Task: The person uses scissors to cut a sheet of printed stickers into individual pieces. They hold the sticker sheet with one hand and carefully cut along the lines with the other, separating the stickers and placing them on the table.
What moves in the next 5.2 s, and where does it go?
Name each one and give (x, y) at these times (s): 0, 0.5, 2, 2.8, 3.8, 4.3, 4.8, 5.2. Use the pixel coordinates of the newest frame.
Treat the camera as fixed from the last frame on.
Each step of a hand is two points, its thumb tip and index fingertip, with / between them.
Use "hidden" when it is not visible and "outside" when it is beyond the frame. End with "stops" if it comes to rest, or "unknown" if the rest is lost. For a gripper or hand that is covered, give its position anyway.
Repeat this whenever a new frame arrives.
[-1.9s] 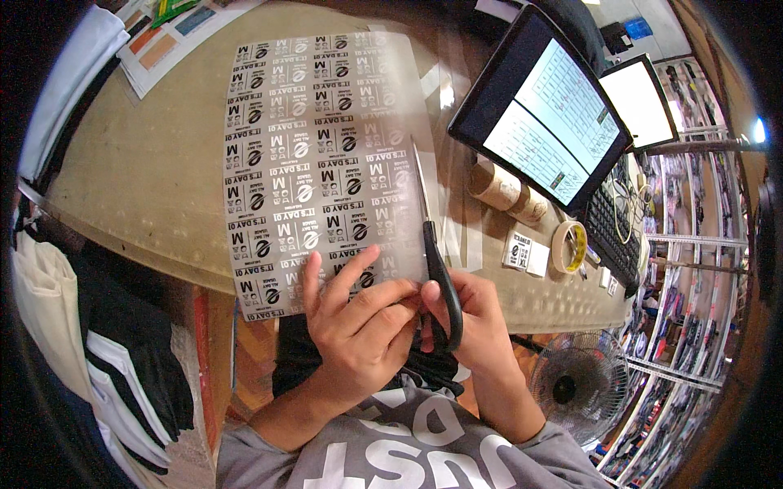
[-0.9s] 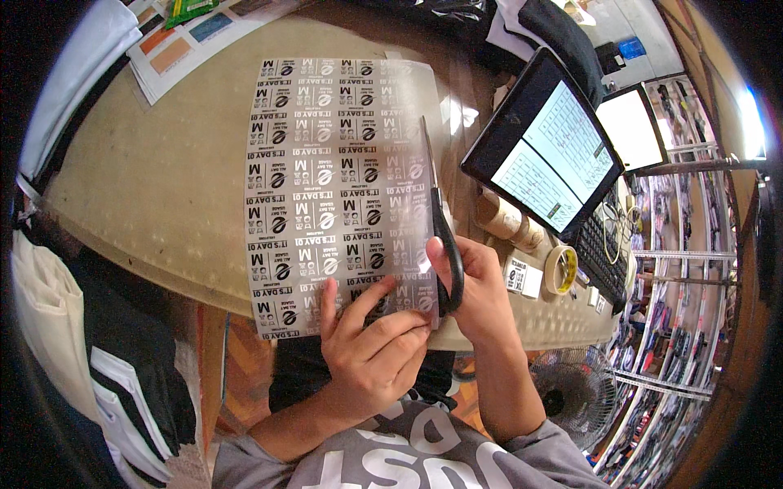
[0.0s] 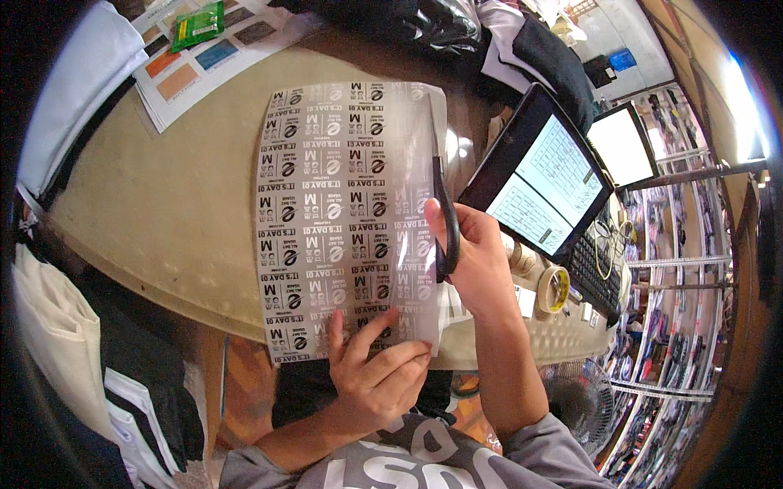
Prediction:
black-handled scissors: (438, 177) (488, 169) (498, 369) (445, 404) (494, 352) (504, 363) (383, 431) (367, 416)
printed sticker sheet: (346, 214) (339, 219) (299, 186) (336, 266) (333, 289) (331, 279) (324, 289) (346, 323)
clear film offcut: hidden hidden (335, 276) (335, 276) (386, 296) hidden hidden hidden
left hand: (419, 365)/(421, 362) (392, 350)/(394, 354) (269, 235)/(246, 195) (284, 326)/(278, 309) (419, 364)/(407, 327) (393, 294)/(374, 261) (308, 369)/(284, 327) (327, 393)/(303, 349)
right hand: (425, 201)/(421, 235) (471, 200)/(465, 236) (490, 400)/(481, 399) (440, 437)/(446, 433) (484, 383)/(465, 384) (493, 397)/(473, 396) (400, 463)/(394, 457) (376, 450)/(382, 450)

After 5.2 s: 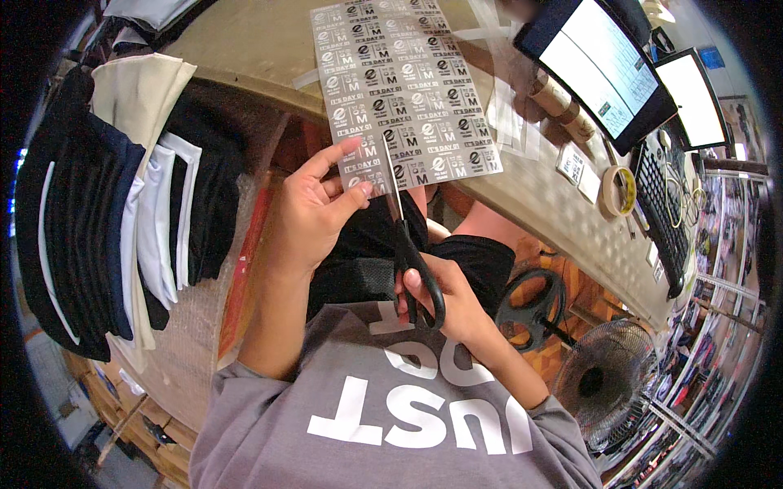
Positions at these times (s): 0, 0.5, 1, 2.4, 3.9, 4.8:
black-handled scissors: (403, 232) (399, 233) (398, 236) (397, 181) (403, 168) (401, 170)
printed sticker sheet: (401, 95) (398, 97) (397, 95) (410, 103) (422, 117) (423, 118)
left hand: (368, 187)/(359, 142) (367, 188)/(358, 143) (366, 189)/(355, 145) (376, 210)/(368, 161) (361, 174)/(356, 129) (365, 148)/(357, 105)
right hand: (399, 272)/(407, 295) (392, 274)/(403, 297) (388, 277)/(403, 301) (386, 215)/(395, 253) (403, 187)/(397, 235) (396, 201)/(398, 241)

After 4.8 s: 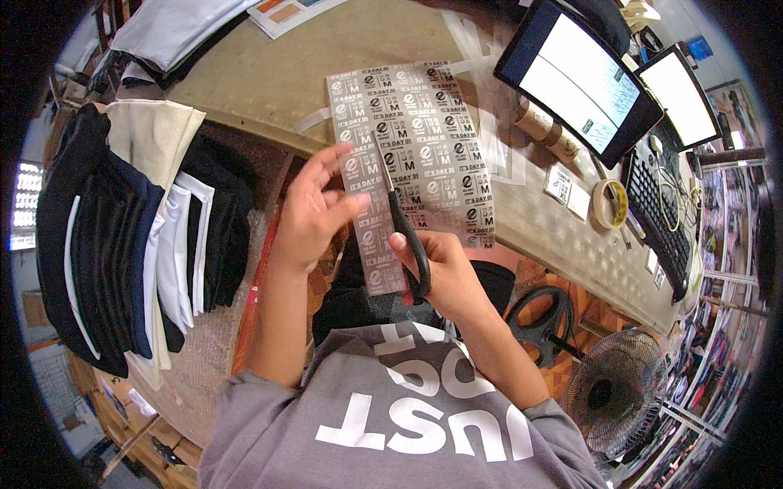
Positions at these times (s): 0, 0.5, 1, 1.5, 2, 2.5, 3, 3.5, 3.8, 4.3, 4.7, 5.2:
black-handled scissors: (394, 205) (399, 190) (394, 186) (384, 157) (376, 128) (364, 103) (352, 50) (509, 108) (560, 276) (500, 303) (501, 274) (501, 271)
printed sticker sheet: (411, 156) (417, 162) (416, 160) (413, 155) (407, 140) (406, 124) (404, 79) (416, 78) stops
strip of white-printed stickers: hidden hidden hidden hidden hidden hidden (340, 114) (357, 75) (453, 204) (487, 211) (487, 218) (488, 218)
left hand: (361, 187)/(353, 146) (366, 161)/(359, 129) (364, 166)/(357, 134) (361, 161)/(352, 128) (361, 157)/(350, 122) (361, 149)/(344, 114) (346, 103)/(331, 71) (320, 122)/(341, 68) (437, 200)/(470, 197) (453, 210)/(483, 208) (454, 211)/(490, 214) (462, 214)/(492, 216)
right hand: (390, 234)/(395, 270) (392, 222)/(382, 250) (388, 218)/(382, 247) (379, 182)/(379, 225) (369, 153)/(372, 193) (359, 123)/(366, 168) (339, 57)/(357, 103) (508, 152)/(498, 183) (552, 313)/(528, 313) (495, 334)/(486, 340) (493, 309)/(489, 319) (489, 306)/(489, 317)

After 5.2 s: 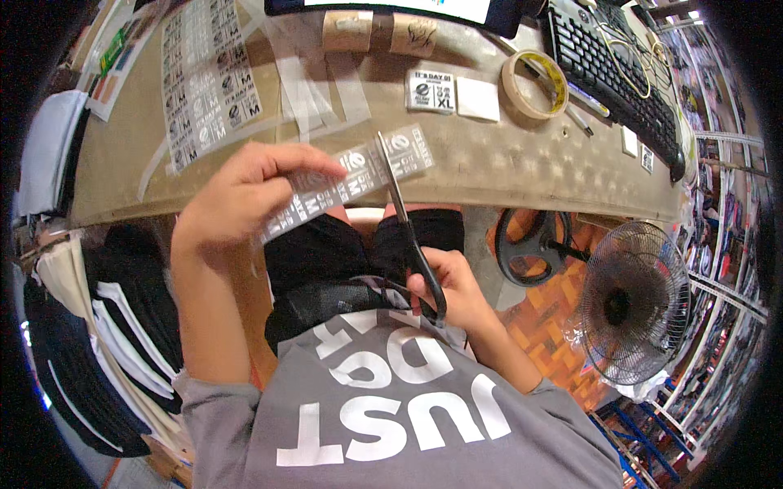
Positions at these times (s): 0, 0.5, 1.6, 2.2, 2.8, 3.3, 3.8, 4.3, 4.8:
black-handled scissors: (407, 230) (429, 256) (403, 230) (406, 234) (416, 231) (426, 256) (400, 227) stops
strip of white-printed stickers: (328, 189) (309, 185) (334, 189) (333, 192) (328, 187) (313, 168) (332, 183) stops
left hand: (282, 208)/(338, 181) (289, 195)/(329, 166) (317, 188)/(349, 176) (325, 187)/(354, 166) (310, 186)/(324, 161) (303, 166)/(314, 138) (328, 177)/(338, 150) (329, 179)/(341, 154) (328, 176)/(338, 146)
right hand: (401, 281)/(414, 289) (437, 304)/(429, 307) (401, 281)/(411, 287) (401, 286)/(414, 293) (406, 281)/(421, 290) (429, 305)/(428, 305) (404, 278)/(406, 284) (399, 281)/(404, 284) (393, 285)/(412, 291)

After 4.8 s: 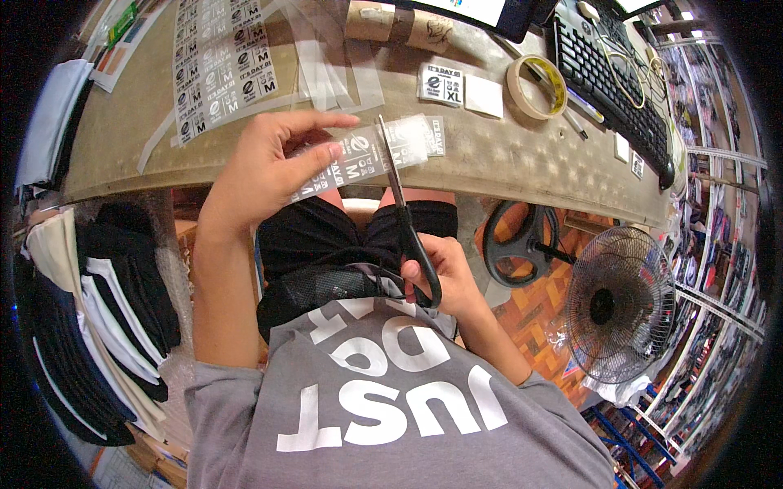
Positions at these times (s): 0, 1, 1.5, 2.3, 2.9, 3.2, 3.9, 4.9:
black-handled scissors: (404, 214) (393, 214) (388, 206) (390, 213) (414, 211) (428, 230) (384, 208) (415, 205)
strip of white-printed stickers: (343, 161) (351, 153) (349, 153) (347, 154) (336, 158) (336, 146) (348, 155) (346, 138)
left hand: (339, 156)/(350, 129) (339, 150)/(345, 127) (340, 151)/(345, 128) (342, 149)/(338, 127) (326, 147)/(331, 129) (323, 138)/(330, 124) (338, 142)/(335, 134) (327, 135)/(331, 117)
right hand: (394, 268)/(411, 276) (392, 266)/(401, 274) (381, 258)/(396, 267) (379, 267)/(397, 275) (400, 260)/(413, 271) (432, 277)/(421, 281) (379, 260)/(394, 270) (399, 253)/(414, 267)

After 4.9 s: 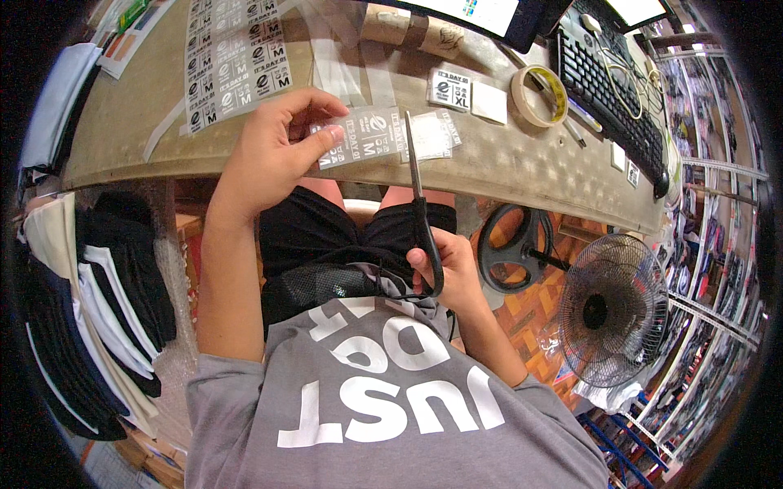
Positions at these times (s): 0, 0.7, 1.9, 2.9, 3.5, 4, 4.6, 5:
black-handled scissors: (420, 205) (388, 204) (437, 207) (554, 183) (597, 153) stops
strip of white-printed stickers: (357, 136) (360, 137) (342, 138) (339, 132) (342, 134) (344, 137) (338, 139) (260, 132)
left hand: (339, 132)/(343, 115) (349, 128)/(345, 118) (334, 124)/(336, 104) (322, 123)/(323, 111) (328, 128)/(327, 116) (328, 130)/(333, 122) (308, 134)/(316, 126) (241, 135)/(239, 122)
right hand: (403, 251)/(416, 265) (377, 252)/(392, 265) (415, 253)/(425, 265) (514, 217)/(515, 225) (557, 163)/(552, 165) (562, 160)/(555, 165) stops

